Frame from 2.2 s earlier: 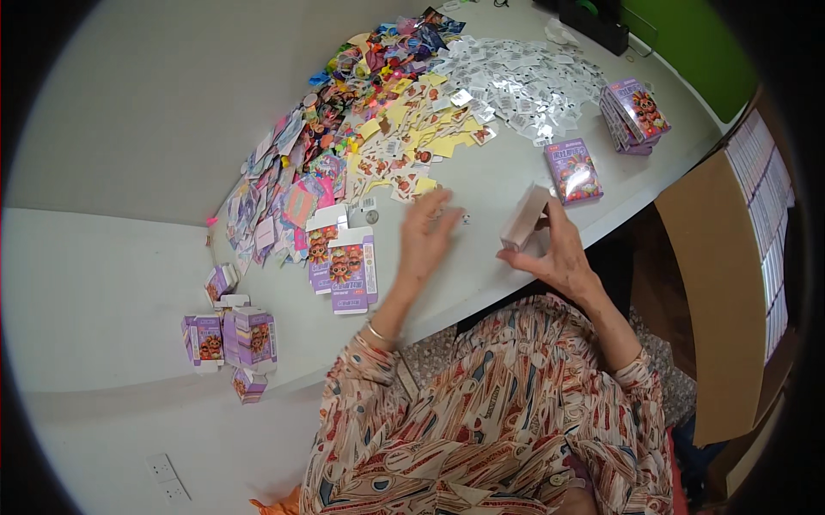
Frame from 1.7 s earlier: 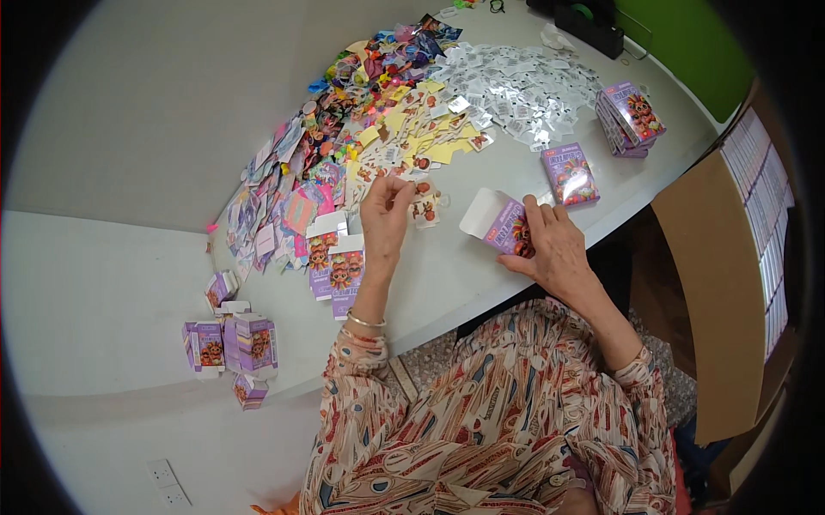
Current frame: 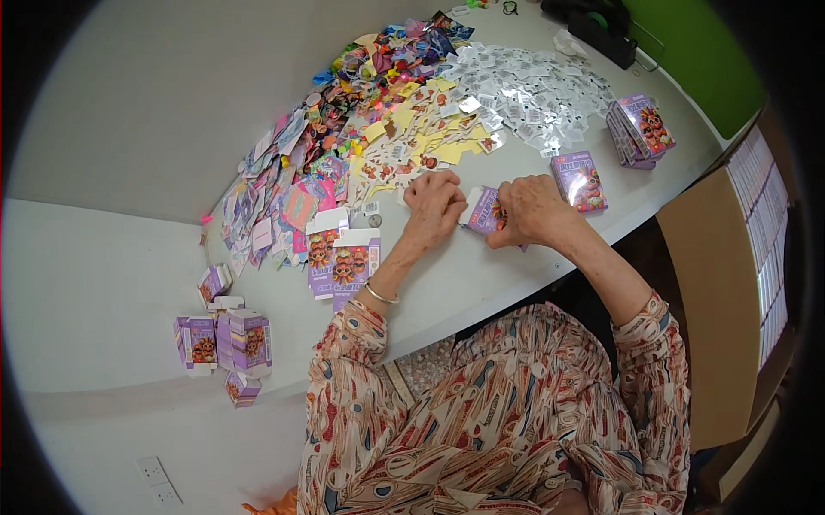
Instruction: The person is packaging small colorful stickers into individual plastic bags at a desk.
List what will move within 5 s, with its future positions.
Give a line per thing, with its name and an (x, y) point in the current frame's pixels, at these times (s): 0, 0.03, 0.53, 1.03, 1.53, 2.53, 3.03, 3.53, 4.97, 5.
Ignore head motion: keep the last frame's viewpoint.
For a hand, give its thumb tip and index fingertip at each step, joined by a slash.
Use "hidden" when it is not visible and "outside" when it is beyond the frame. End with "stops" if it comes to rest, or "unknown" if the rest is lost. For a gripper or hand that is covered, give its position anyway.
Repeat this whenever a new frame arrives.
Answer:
purple printed carton: (491, 214) (491, 214) (514, 217) (516, 231) (516, 233) (517, 228) (517, 226) (512, 221) (488, 224) (489, 224)
small silvery packet: hidden hidden hidden hidden hidden (518, 122) (468, 103) (448, 110) (468, 211) (468, 211)
left hand: (462, 210)/(459, 205) (462, 210)/(459, 205) (460, 218)/(456, 203) (465, 214)/(463, 201) (468, 211)/(468, 195) (526, 131)/(515, 124) (470, 112)/(461, 105) (451, 120)/(445, 117) (459, 217)/(460, 204) (446, 207)/(448, 193)
right hand: (495, 241)/(518, 210) (495, 241)/(518, 210) (523, 248)/(544, 212) (522, 262)/(548, 226) (517, 262)/(545, 229) unknown

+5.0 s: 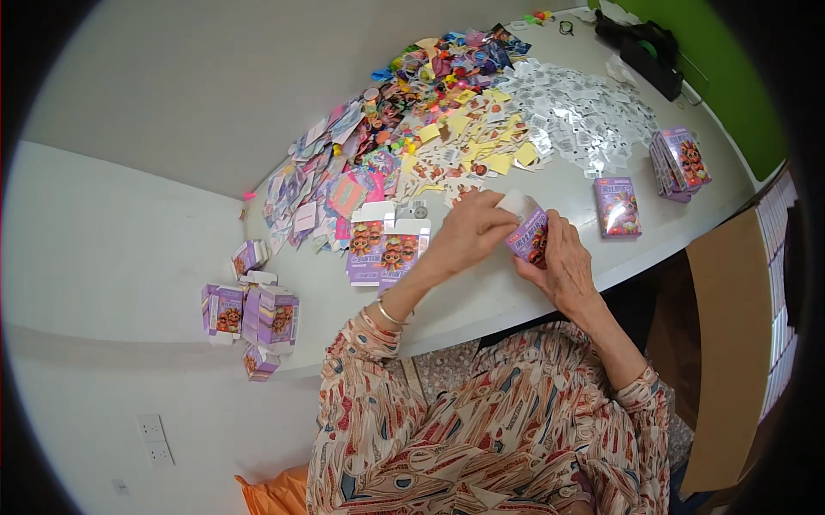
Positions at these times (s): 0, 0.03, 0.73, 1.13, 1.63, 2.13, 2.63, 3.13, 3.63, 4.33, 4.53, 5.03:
purple printed carton: (530, 236) (531, 235) (538, 232) (531, 231) (547, 228) (546, 227) (543, 233) (547, 236) (552, 232) (547, 229) stops
green and pink card packet: (346, 194) (346, 194) (352, 186) (335, 180) (440, 180) (510, 186) (535, 207) (553, 216) hidden hidden hidden hidden
lavender card packet with round picture: hidden hidden hidden hidden (444, 179) (456, 179) (471, 180) stops
left hand: (504, 224)/(506, 212) (493, 213)/(497, 200) (364, 200)/(341, 192) (349, 191)/(344, 188) (413, 169)/(417, 170) (475, 177)/(475, 163) (516, 197)/(518, 186) (526, 214)/(543, 202) (497, 174)/(502, 162) (420, 131)/(412, 129) (416, 128)/(414, 128) (418, 125)/(417, 124)
right hand: (522, 262)/(548, 211) (525, 261)/(552, 211) (529, 256)/(558, 209) (526, 260)/(553, 211) (538, 256)/(568, 211) (539, 255)/(569, 212) (533, 258)/(565, 212) (533, 257)/(571, 212) (535, 256)/(572, 212) (528, 253)/(567, 208) stops

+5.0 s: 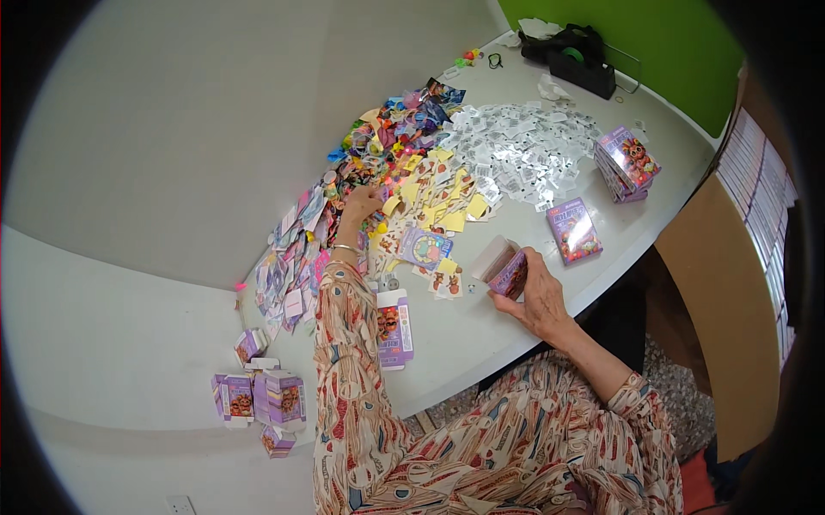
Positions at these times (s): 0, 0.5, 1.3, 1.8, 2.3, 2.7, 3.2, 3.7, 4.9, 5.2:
purple printed carton: (507, 273) (506, 270) (498, 267) (502, 275) (506, 274) (504, 283) (509, 287) (551, 242) (573, 224) (573, 224)
purple printed carton: (392, 330) (392, 330) (392, 330) (392, 330) (392, 330) (392, 330) (392, 330) (392, 330) (429, 312) (479, 296)
small colorful trinket: (384, 193) (442, 201) hidden hidden hidden hidden hidden hidden hidden hidden
left hand: (375, 200)/(374, 198) (436, 204)/(439, 197) (469, 252)/(472, 232) (486, 269)/(487, 258) (493, 275)/(492, 256) (486, 277)/(488, 262) (494, 291)/(492, 263) (484, 275)/(465, 244) (424, 292)/(410, 288) (481, 278)/(469, 276)
right hand: (495, 298)/(524, 247) (495, 293)/(522, 244) (491, 293)/(511, 232) (498, 298)/(506, 241) (497, 294)/(510, 241) (498, 305)/(510, 251) (500, 304)/(515, 248) (533, 263)/(563, 204) (453, 344)/(471, 289) (468, 323)/(498, 264)

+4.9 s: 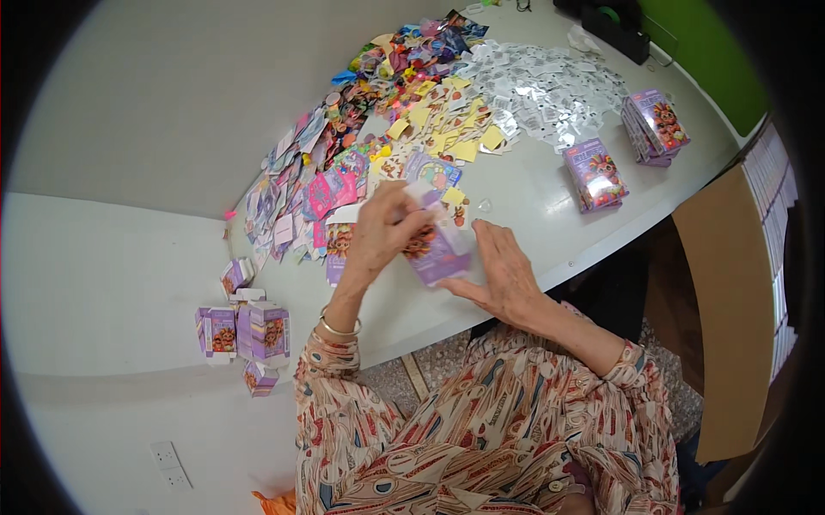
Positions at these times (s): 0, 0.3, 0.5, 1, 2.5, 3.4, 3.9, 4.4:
purple printed carton: (431, 242) (491, 229) (499, 226) (512, 246) (524, 257) (545, 230) (522, 229) (508, 230)
small cartoon sticker: hidden hidden hidden hidden (443, 215) (433, 211) (411, 191) (477, 215)
left hand: (425, 221)/(410, 215) (491, 211)/(478, 208) (476, 219)/(468, 199) (485, 251)/(486, 213) (487, 248)/(495, 224) (443, 219)/(427, 211) (410, 197)/(408, 198) (461, 211)/(460, 207)
right hand: (453, 282)/(478, 223) (470, 261)/(509, 201) (485, 256)/(513, 202) (497, 272)/(503, 243) (507, 281)/(512, 250) (531, 256)/(556, 201) (517, 254)/(538, 199) (508, 258)/(524, 208)

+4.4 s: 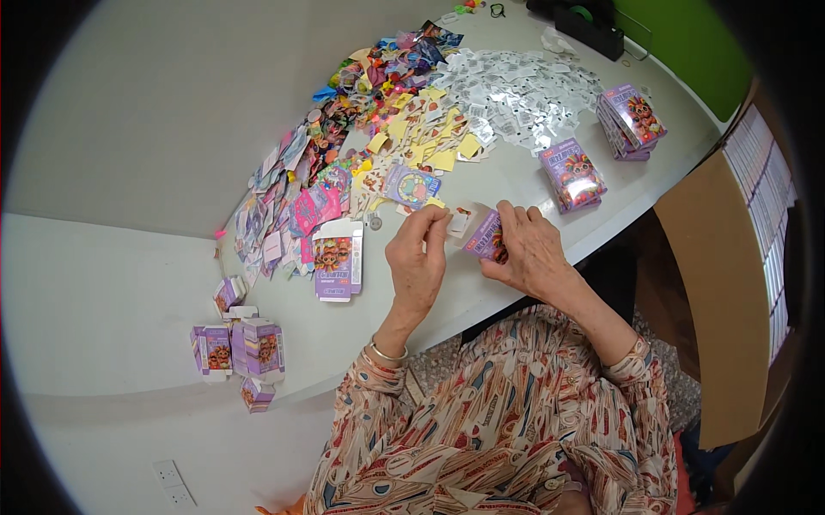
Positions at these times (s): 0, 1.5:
purple printed carton: (487, 236) (514, 222)
right hand: (492, 263)/(505, 214) (504, 249)/(532, 191)

